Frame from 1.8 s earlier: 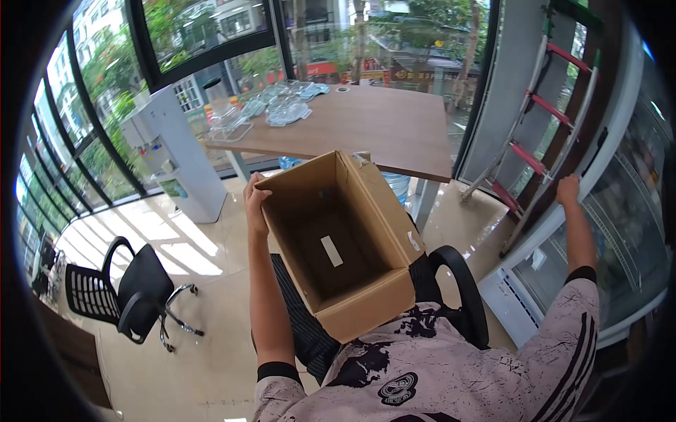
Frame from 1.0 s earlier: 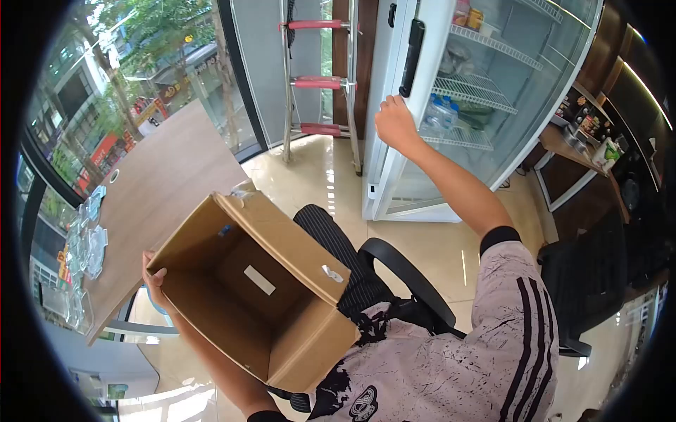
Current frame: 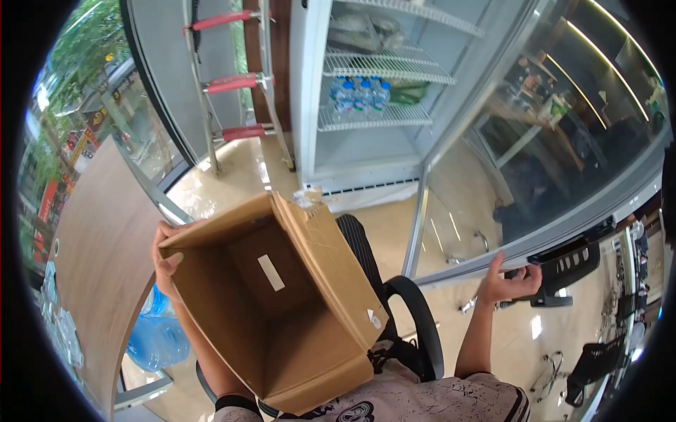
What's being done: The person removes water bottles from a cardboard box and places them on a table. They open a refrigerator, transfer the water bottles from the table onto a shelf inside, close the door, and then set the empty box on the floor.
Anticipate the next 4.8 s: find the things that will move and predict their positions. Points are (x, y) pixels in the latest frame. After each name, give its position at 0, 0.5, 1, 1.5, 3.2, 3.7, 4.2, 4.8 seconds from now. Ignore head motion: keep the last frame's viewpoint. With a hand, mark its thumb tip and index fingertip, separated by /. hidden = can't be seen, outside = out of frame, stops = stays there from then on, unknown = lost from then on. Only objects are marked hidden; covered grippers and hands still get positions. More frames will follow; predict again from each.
brown cardboard box: (272, 301) (269, 300) (248, 313) (230, 338) (190, 407) stops
glass refrigerator door: (539, 158) (548, 170) (495, 156) stops
small blue-capped water bottle: (345, 97) (345, 97) (345, 97) (345, 97) (345, 97) (345, 97) (345, 105) (258, 164)
small blue-capped water bottle: (363, 97) (363, 97) (363, 97) (363, 97) (363, 97) (363, 97) (360, 103) (296, 140)
small blue-capped water bottle: (380, 97) (380, 97) (380, 97) (380, 97) (380, 97) (378, 98) (379, 100) (324, 110)
left hand: (175, 256)/(177, 239) (174, 254)/(180, 236) (142, 290)/(147, 271) (133, 358)/(129, 335) unknown
right hand: (506, 253)/(530, 265) (540, 261)/(551, 266) (365, 132)/(375, 122) (342, 95)/(354, 78) unknown

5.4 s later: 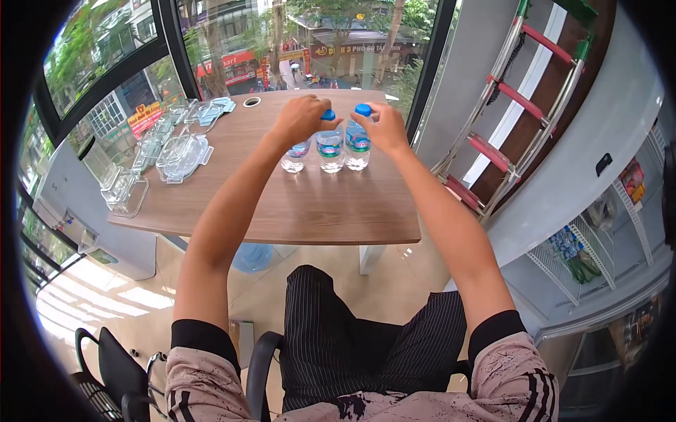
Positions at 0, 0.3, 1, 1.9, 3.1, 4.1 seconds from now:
small blue-capped water bottle: (296, 151) (290, 147) (280, 124) stops
small blue-capped water bottle: (330, 143) (323, 139) (317, 125) stops
small blue-capped water bottle: (358, 138) (352, 135) (347, 124) stops
small blue-capped water bottle: hidden hidden (550, 235) hidden (276, 176) (274, 165)
small blue-capped water bottle: hidden hidden (559, 244) (560, 262) (310, 168) (308, 163)
small blue-capped water bottle: hidden hidden (568, 251) (574, 276) (341, 161) (341, 159)
left hand: (341, 122)/(324, 112) (327, 121)/(308, 110) (540, 287)/(547, 277) (564, 263)/(564, 251) (322, 150)/(306, 132) (274, 194)/(260, 167)
right hand: (353, 116)/(363, 112) (346, 118)/(361, 108) (554, 266)/(555, 269) (572, 272)/(582, 269) (340, 154)/(357, 133) unknown

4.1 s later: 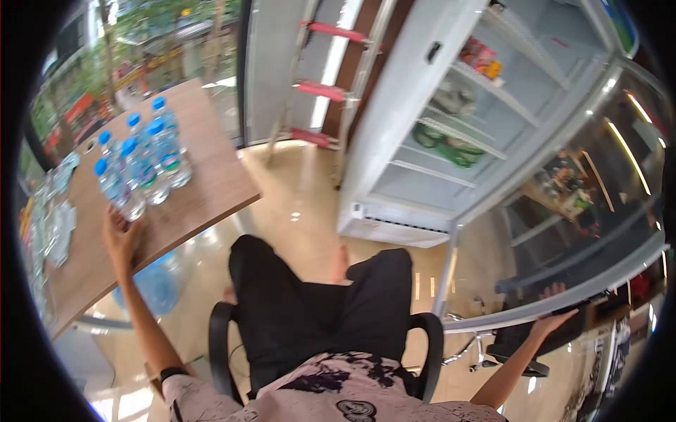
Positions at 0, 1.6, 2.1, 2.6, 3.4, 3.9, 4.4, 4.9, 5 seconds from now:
brown cardboard box: (196, 371) (196, 371) (196, 371) (179, 407) (178, 413) hidden (189, 398) (253, 398) (243, 394)
glass refrigerator door: (560, 222) (399, 166) (390, 178) (410, 172) (444, 161) stops
left hand: (136, 220)/(115, 201) outside outside (212, 413)/(202, 416) (191, 411)/(191, 415) unknown
right hand: (577, 309)/(568, 288) (426, 80)/(453, 80) (419, 81)/(440, 79) (285, 214)/(285, 198) (276, 270)/(280, 249) (249, 292)/(247, 269) (239, 400)/(208, 333) (272, 324)/(243, 299) (271, 327)/(241, 303)

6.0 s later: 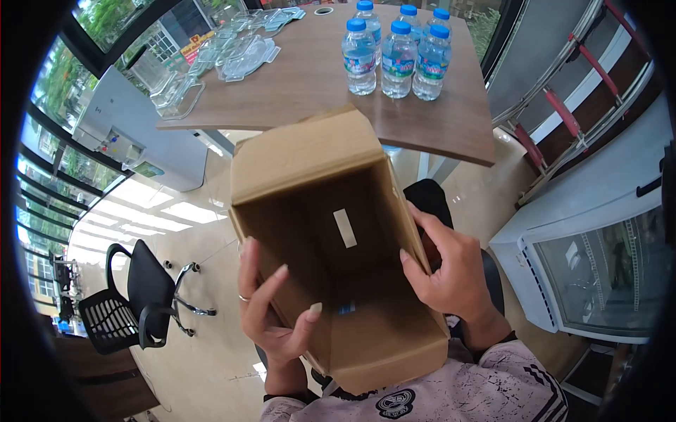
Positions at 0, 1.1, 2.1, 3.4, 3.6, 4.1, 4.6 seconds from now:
brown cardboard box: (338, 251) (394, 256) (377, 236) (352, 264) (351, 285) (361, 294) (374, 308)
small blue-capped water bottle: (432, 63) (432, 63) (432, 63) (432, 63) (432, 63) (443, 68) (426, 388)
left hand: (316, 305)/(282, 269) (341, 163)/(356, 154) (279, 170)/(296, 154) (233, 208)/(256, 187) (241, 225)/(261, 201) (245, 234)/(262, 209) (249, 254)/(268, 230)
right hand: (411, 255)/(414, 210) (461, 259)/(475, 229) (441, 253)/(411, 208) (441, 168)/(440, 165) (459, 92)/(479, 82) (428, 82)/(445, 69) (455, 392)/(399, 376)

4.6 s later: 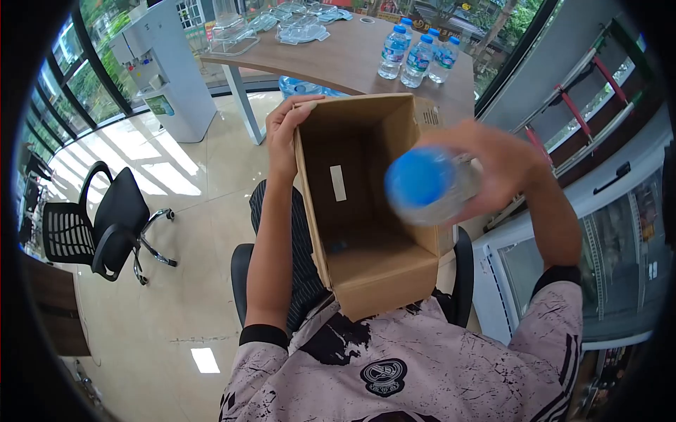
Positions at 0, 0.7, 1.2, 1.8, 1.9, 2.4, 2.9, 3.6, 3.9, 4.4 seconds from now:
brown cardboard box: (370, 203) (382, 215) (376, 207) (353, 207) (343, 211) (353, 207) (367, 189) (393, 216) (401, 217) (369, 211)
small blue-capped water bottle: (417, 61) (417, 61) (417, 61) (417, 61) (417, 61) (417, 61) (426, 66) (398, 234) (376, 209) hidden
small blue-capped water bottle: (433, 185) (346, 226) (343, 226) (344, 217) (344, 214) (346, 195) (346, 195) hidden hidden hidden
left hand: (303, 106)/(322, 99) (324, 119)/(340, 109) (308, 128)/(326, 115) (255, 152)/(267, 136) (244, 159)/(257, 140) (262, 156)/(280, 135) (300, 127)/(319, 115) (353, 114)/(370, 109) (358, 115)/(373, 108) (298, 126)/(318, 113)
right hand: (454, 227)/(413, 167) (351, 214)/(346, 203) (334, 213)/(330, 207) (327, 243)/(323, 240) (335, 271)/(325, 264) (406, 71)/(429, 69) (414, 74)/(429, 69) (417, 260)/(394, 213) (404, 224)/(393, 201) unknown

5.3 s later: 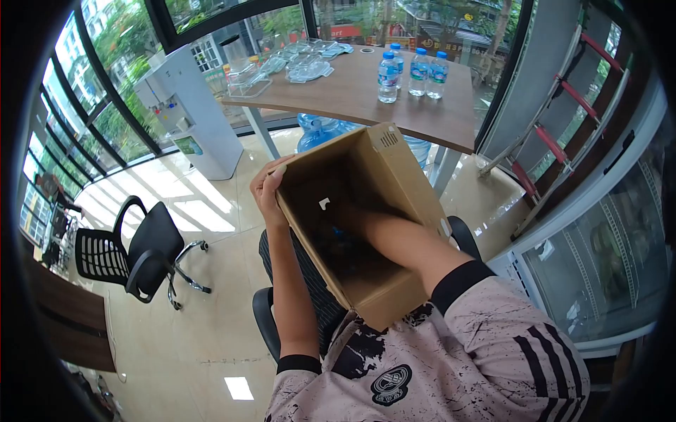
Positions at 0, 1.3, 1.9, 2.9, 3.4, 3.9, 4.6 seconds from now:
brown cardboard box: (361, 222) (357, 194) (337, 221) (359, 211) (377, 204) (372, 203) (349, 215)
small blue-capped water bottle: (388, 78) (387, 78) (321, 85) (362, 186) (368, 201) (357, 201) hidden
left hand: (278, 171)/(291, 157) (302, 160)/(321, 149) (257, 177)/(270, 165) (287, 153)/(305, 141) (317, 139)/(333, 132) (306, 142)/(322, 133) (265, 166)/(281, 152)

